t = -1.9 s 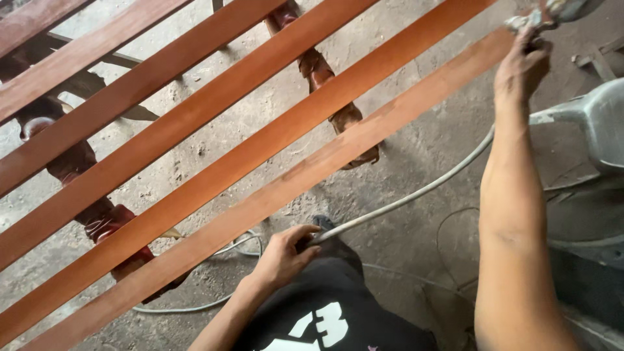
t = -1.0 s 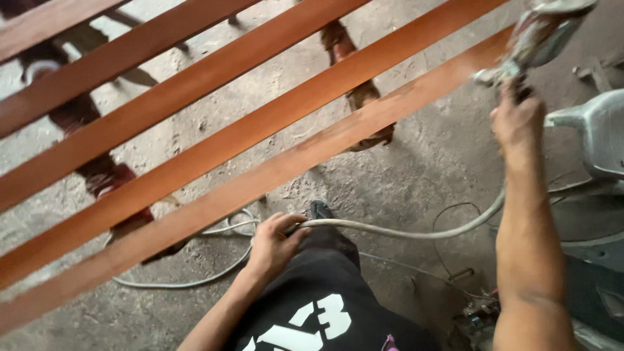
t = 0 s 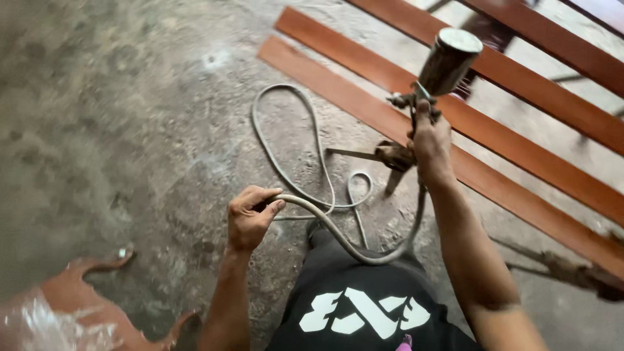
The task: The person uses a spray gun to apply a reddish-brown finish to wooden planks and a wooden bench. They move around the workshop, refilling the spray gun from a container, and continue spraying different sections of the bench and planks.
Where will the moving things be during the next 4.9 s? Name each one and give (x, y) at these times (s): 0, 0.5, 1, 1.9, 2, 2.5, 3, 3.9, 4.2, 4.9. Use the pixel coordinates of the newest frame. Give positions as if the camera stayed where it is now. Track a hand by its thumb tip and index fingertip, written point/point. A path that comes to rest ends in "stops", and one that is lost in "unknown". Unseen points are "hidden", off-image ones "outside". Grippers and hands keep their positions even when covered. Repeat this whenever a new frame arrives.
metal spray gun with cup: (429, 90) (297, 23) (437, 122) outside outside outside outside (581, 275) (524, 237) (372, 144)
grey air hose: (341, 240) (302, 227) (348, 259) outside outside outside outside (430, 282) (390, 251) (279, 195)
round spray cup lid: (459, 41) (467, 62) (475, 83) outside outside outside outside outside (579, 222) (406, 113)
left hand: (283, 201)/(280, 190) (253, 226)/(247, 215) (315, 220)/(314, 210) (527, 316)/(528, 306) (558, 331)/(556, 321) outside outside (420, 213)/(421, 205) (375, 203)/(377, 194) (263, 157)/(265, 150)
right hand: (425, 98)/(416, 116) (298, 11)/(291, 43) (439, 137)/(423, 153) outside outside outside outside (551, 280)/(535, 287) (499, 247)/(486, 256) (350, 159)/(349, 170)

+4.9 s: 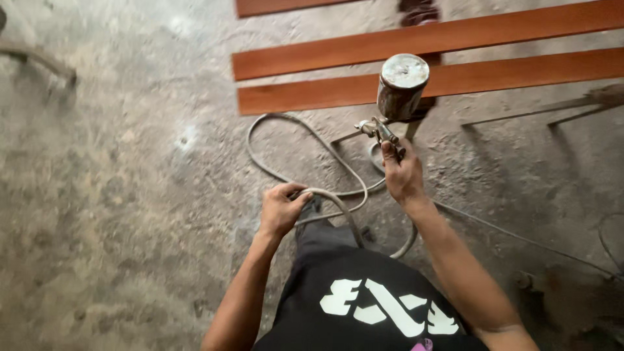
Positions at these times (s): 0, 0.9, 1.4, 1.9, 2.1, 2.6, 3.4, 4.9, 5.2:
metal spray gun with cup: (392, 117) (360, 124) (420, 143) (317, 164) (304, 167) (310, 167) (399, 165) (584, 240) outside
grey air hose: (346, 214) (297, 212) (309, 213) (289, 225) (289, 225) (292, 228) (299, 223) (438, 274) (583, 303)
round spray cup lid: (405, 71) (374, 84) (457, 110) (337, 140) (320, 143) (328, 144) (441, 132) outside outside
left hand: (310, 195)/(306, 187) (268, 187)/(267, 180) (292, 190)/(295, 176) (306, 187)/(308, 176) (295, 194)/(295, 180) (299, 199)/(306, 181) (291, 175)/(292, 162) (385, 190)/(394, 182) (511, 216)/(519, 207)
right hand: (385, 142)/(387, 152) (345, 150)/(356, 154) (394, 169)/(395, 177) (324, 203)/(325, 178) (316, 206)/(316, 180) (318, 203)/(322, 184) (378, 196)/(379, 205) (555, 271)/(532, 240) outside

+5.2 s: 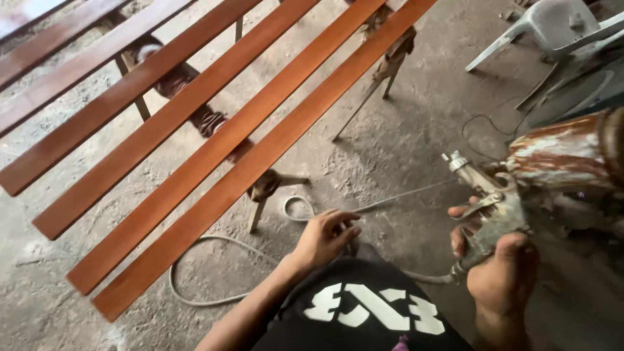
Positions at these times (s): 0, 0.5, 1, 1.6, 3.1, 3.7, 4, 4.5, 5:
metal spray gun with cup: (507, 190) (592, 71) outside outside outside outside outside outside outside
grey air hose: (424, 278) (501, 163) (553, 18) hidden outside outside outside outside outside
round spray cup lid: (614, 146) outside outside outside outside outside outside outside outside
left hand: (357, 231)/(359, 217) (452, 139)/(455, 127) (441, 25)/(430, 36) outside outside outside outside outside outside
right hand: (526, 243)/(484, 206) (620, 100)/(563, 93) outside outside outside outside outside outside outside

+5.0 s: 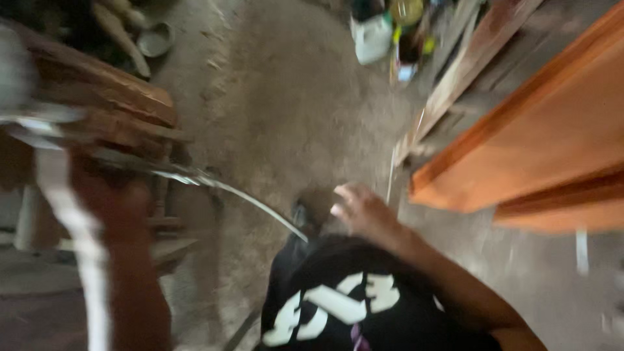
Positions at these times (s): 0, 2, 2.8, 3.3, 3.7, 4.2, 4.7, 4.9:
metal spray gun with cup: (44, 127) (367, 71) (367, 80) (368, 78) (368, 81) (379, 84) (384, 88) (385, 90)
grey air hose: (249, 198) (345, 93) (347, 102) (340, 106) (333, 119) (335, 103) (332, 106) (331, 108)
rectangular can of finish: (409, 54) (409, 54) (413, 53) (413, 61) (420, 95) (416, 97) stops
left hand: (76, 140)/(89, 120) (366, 72)/(368, 69) (366, 80)/(368, 77) (365, 79)/(367, 75) (364, 83)/(362, 77) (372, 87)/(371, 80) (376, 93)/(374, 86) (376, 94)/(374, 89)
right hand: (332, 203)/(336, 181) (420, 3)/outside (401, 43)/(410, 35) (403, 56)/(407, 53) (424, 101)/(423, 87) (418, 94)/(424, 93) (411, 90)/(422, 93) (412, 91)/(424, 93)

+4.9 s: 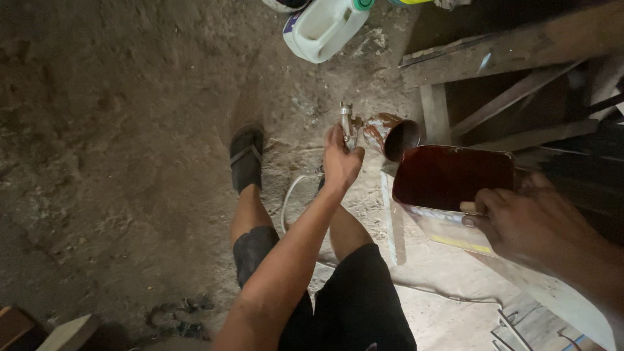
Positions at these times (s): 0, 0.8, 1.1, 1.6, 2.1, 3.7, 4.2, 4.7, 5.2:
metal spray gun with cup: (370, 132) (370, 129) (370, 128) (370, 128) (355, 117) (331, 113) (418, 332) outside outside
grey air hose: (289, 197) (285, 194) (285, 195) (284, 195) (292, 192) (316, 223) outside outside outside
round spray cup lid: hidden hidden hidden hidden hidden hidden (473, 347) outside outside
rectangular can of finish: (453, 192) (454, 187) (455, 184) (458, 184) (443, 157) (387, 59) (387, 59) (387, 59) hidden
left hand: (359, 148)/(344, 125) (360, 143)/(338, 116) (360, 146)/(343, 123) (362, 141)/(340, 112) (345, 139)/(326, 118) (338, 106)/(308, 79) outside/(434, 267) outside outside
right hand: (476, 227)/(493, 219) (485, 221)/(498, 210) (486, 218)/(502, 211) (488, 214)/(501, 206) (449, 197)/(449, 191) unknown

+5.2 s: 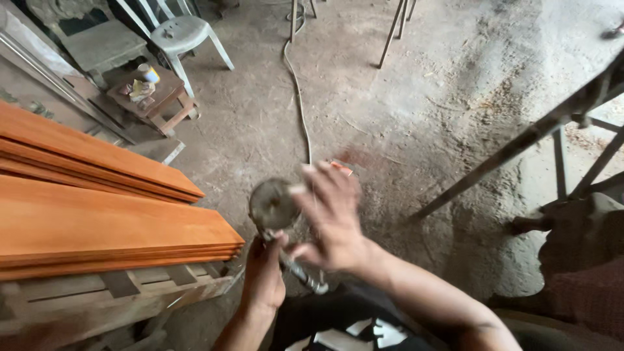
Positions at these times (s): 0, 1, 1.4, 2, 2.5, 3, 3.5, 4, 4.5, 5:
metal spray gun with cup: (277, 229) (292, 39) outside outside outside outside outside outside outside outside
grey air hose: (305, 137) (311, 56) (315, 106) (271, 84) outside outside outside outside outside outside
round spray cup lid: (274, 203) outside hidden hidden hidden outside hidden hidden hidden hidden
left hand: (282, 235)/(281, 226) (296, 119)/(299, 110) (314, 116)/(314, 118) (239, 48)/(238, 53) outside outside outside outside outside outside
right hand: (286, 243)/(295, 189) (283, 72)/(279, 73) outside outside outside outside outside outside outside outside

